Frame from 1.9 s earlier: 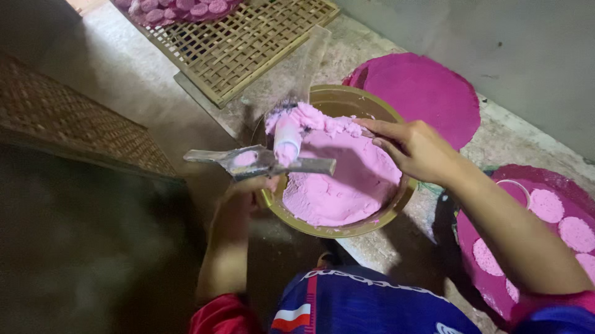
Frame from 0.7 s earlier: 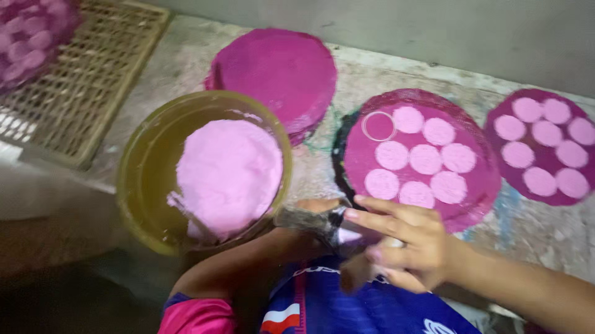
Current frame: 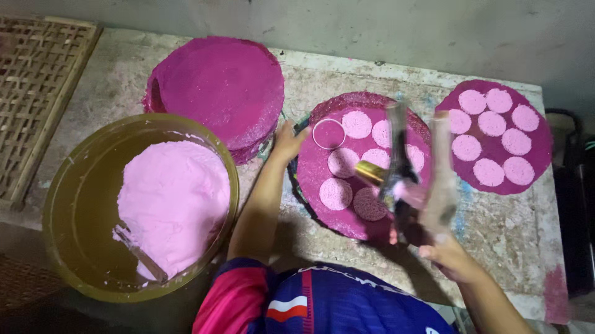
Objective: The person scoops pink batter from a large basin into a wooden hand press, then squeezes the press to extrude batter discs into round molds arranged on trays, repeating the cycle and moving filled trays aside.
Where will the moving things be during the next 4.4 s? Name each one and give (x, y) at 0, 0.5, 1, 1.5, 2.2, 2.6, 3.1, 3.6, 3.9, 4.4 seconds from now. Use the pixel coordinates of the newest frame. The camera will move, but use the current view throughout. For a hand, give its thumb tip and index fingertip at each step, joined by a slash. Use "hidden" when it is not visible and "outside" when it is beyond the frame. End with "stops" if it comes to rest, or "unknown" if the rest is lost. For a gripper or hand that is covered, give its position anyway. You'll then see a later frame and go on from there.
wooden hand press with brass cylinder: (416, 190) (412, 177) (353, 197) (331, 162) (329, 155) (334, 160) (334, 153) (394, 154) (428, 178) (449, 204)
white ring mold: (328, 134) (328, 134) (328, 134) (328, 134) (328, 134) (328, 134) (328, 134) (324, 176) (325, 178) (345, 212)
left hand: (317, 124)/(308, 112) (311, 201)/(304, 189) (279, 148)/(304, 127) (259, 128)/(268, 127) (265, 112)/(274, 117) (275, 126)/(282, 126) (272, 112)/(281, 115) (331, 202)/(314, 155) (329, 198)/(315, 154) (344, 234)/(337, 185)
right hand: (422, 251)/(402, 213) (415, 231)/(399, 199) (392, 204)/(376, 231) (352, 175)/(362, 192) (345, 171)/(360, 172) (349, 171)/(356, 190) (353, 168)/(362, 166) (419, 193)/(393, 171) (447, 223)/(420, 197) (469, 253)/(437, 218)

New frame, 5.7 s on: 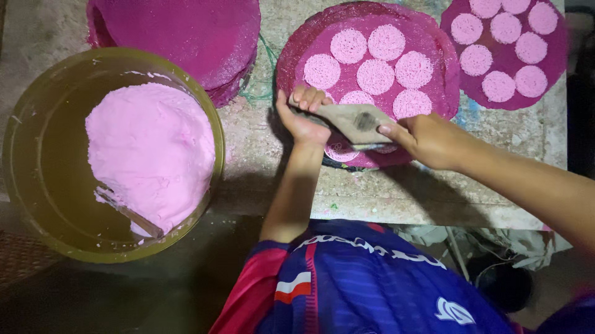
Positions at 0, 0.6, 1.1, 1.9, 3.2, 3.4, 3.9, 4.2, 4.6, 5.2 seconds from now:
wooden hand press with brass cylinder: (360, 124) (354, 126) (348, 113) (423, 90) (207, 57) stops
round magenta mesh mat with batter discs: (372, 88) (372, 88) (372, 88) (372, 88) (368, 93) (368, 94) (369, 94) (382, 94) (513, 114) (531, 114)
left hand: (278, 88)/(296, 101) (276, 89)/(293, 99) (268, 73)/(288, 83) (333, 167)/(306, 123) (302, 74)/(298, 52) (305, 73)/(296, 63) (308, 65)/(300, 62) (322, 51)/(317, 51) (466, 43)/(460, 40) (485, 41)/(486, 15)
right hand: (380, 130)/(398, 144) (377, 129)/(386, 142) (370, 118)/(378, 120) (443, 127)/(416, 127) (433, 94)/(441, 84) (430, 89)/(442, 77) (435, 80)/(436, 78) (448, 77)/(448, 75) outside/(593, 106) (555, 141)/(563, 132)

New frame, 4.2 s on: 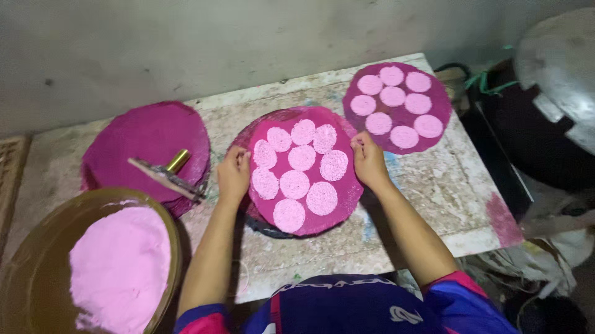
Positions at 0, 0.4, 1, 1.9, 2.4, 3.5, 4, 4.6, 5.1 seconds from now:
wooden hand press with brass cylinder: (169, 177) (169, 177) (169, 177) (163, 176) (250, 141) outside outside outside (41, 328)
wooden-handled batter knife: (107, 332) (107, 332) (107, 332) (107, 332) (107, 332) (107, 332) (112, 329) (98, 319) (83, 308)
white ring mold: (232, 275) (232, 275) (232, 275) (232, 274) (273, 202) stops
round magenta mesh mat with batter discs: (300, 170) (400, 159) (423, 153) (385, 166) stops
left hand: (250, 151)/(247, 152) (350, 119)/(347, 118) (359, 116)/(353, 100) (228, 275)/(219, 272) (266, 194)/(248, 184) outside outside (54, 328)/(36, 332) (85, 311)/(24, 315)
right hand: (354, 143)/(355, 141) (467, 137)/(465, 136) (459, 167)/(462, 158) (182, 191)/(180, 167) (279, 166)/(280, 163) (135, 331)/(114, 316) (112, 333)/(103, 315) (133, 296)/(141, 286) (133, 271)/(122, 272)

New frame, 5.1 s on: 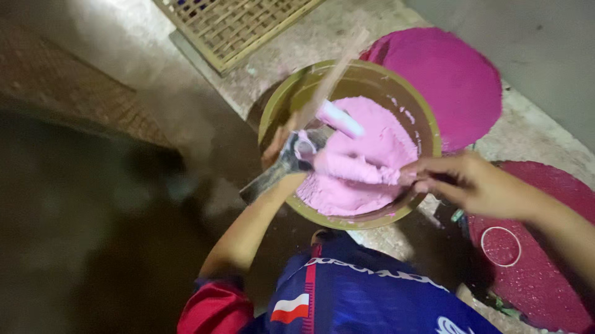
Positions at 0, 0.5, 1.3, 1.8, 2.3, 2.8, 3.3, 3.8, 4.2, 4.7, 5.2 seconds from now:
wooden hand press with brass cylinder: (307, 139) (333, 164) (326, 147) (313, 143) (321, 143) (298, 105) (276, 85) (476, 200) (565, 284) outside outside
wooden-handled batter knife: (367, 173) (361, 169) (373, 151) (362, 151) (361, 157) (329, 162) (322, 157) (322, 181) stops
left hand: (326, 157)/(309, 119) (346, 172)/(350, 156) (335, 154)/(327, 116) (324, 143)/(316, 113) (324, 149)/(323, 114) (313, 122)/(300, 100) (298, 105)/(263, 78) (431, 230)/(454, 216) (498, 275)/(509, 258) (507, 327)/(516, 307) outside/(587, 272)
right hand: (420, 192)/(399, 176) (379, 188)/(369, 172) (454, 169)/(432, 153) (438, 176)/(418, 157) (390, 174)/(387, 162) (362, 181)/(350, 158) (345, 177)/(335, 167) (574, 194)/(522, 129) outside outside outside/(569, 301)

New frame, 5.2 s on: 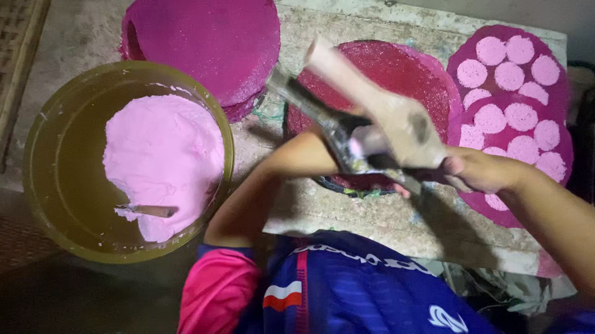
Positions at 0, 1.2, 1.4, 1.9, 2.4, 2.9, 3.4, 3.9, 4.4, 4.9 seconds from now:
wooden hand press with brass cylinder: (381, 137) (356, 127) (348, 123) (353, 129) (349, 116) (399, 115) (425, 119) (419, 118) (417, 122) (361, 115)
white ring mold: (335, 149) (335, 149) (335, 149) (335, 149) (335, 149) (337, 148) (329, 111) stops
left hand: (371, 150)/(376, 136) (288, 90)/(295, 91) (283, 76)/(287, 80) (286, 90)/(293, 91) (280, 73)/(289, 74) (340, 176)/(330, 121) (334, 137)/(316, 83) (332, 141)/(346, 132) (326, 132)/(337, 121) (275, 64)/(318, 54)
right hand: (448, 158)/(393, 162) (378, 141)/(393, 157) (369, 140)/(377, 146) (376, 144)/(394, 169) (371, 133)/(374, 135) (430, 155)/(399, 151) (452, 158)/(416, 153) (448, 157)/(413, 153) (445, 160)/(411, 158) (395, 124)/(387, 154)

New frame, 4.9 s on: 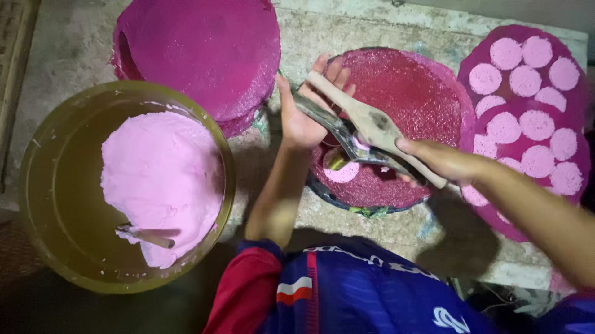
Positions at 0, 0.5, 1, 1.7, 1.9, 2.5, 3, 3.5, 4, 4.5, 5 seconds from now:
wooden hand press with brass cylinder: (367, 133) (332, 112) (334, 100) (339, 100) (329, 94) (414, 94) (449, 110) (464, 121) (332, 322) (218, 231) (173, 240)
white ring mold: (334, 126) (335, 127) (335, 128) (335, 128) (335, 128) (335, 128) (333, 126) (344, 101) (354, 78) stops
left hand: (275, 82)/(321, 71) (247, 83)/(271, 93) (250, 67)/(272, 79) (260, 70)/(280, 79) (247, 61)/(270, 69) (317, 127)/(308, 111) (344, 140)/(313, 102) (397, 148)/(418, 75) (320, 298)/(321, 284) (186, 271)/(207, 252) (178, 276)/(178, 270)
right hand: (403, 141)/(394, 169) (355, 120)/(380, 141) (352, 111)/(371, 112) (359, 107)/(379, 118) (351, 103)/(368, 105) (440, 124)/(417, 133) (470, 146)/(436, 153) (470, 175)/(452, 168) outside/(379, 282) (274, 189)/(258, 197) (212, 285)/(177, 291)

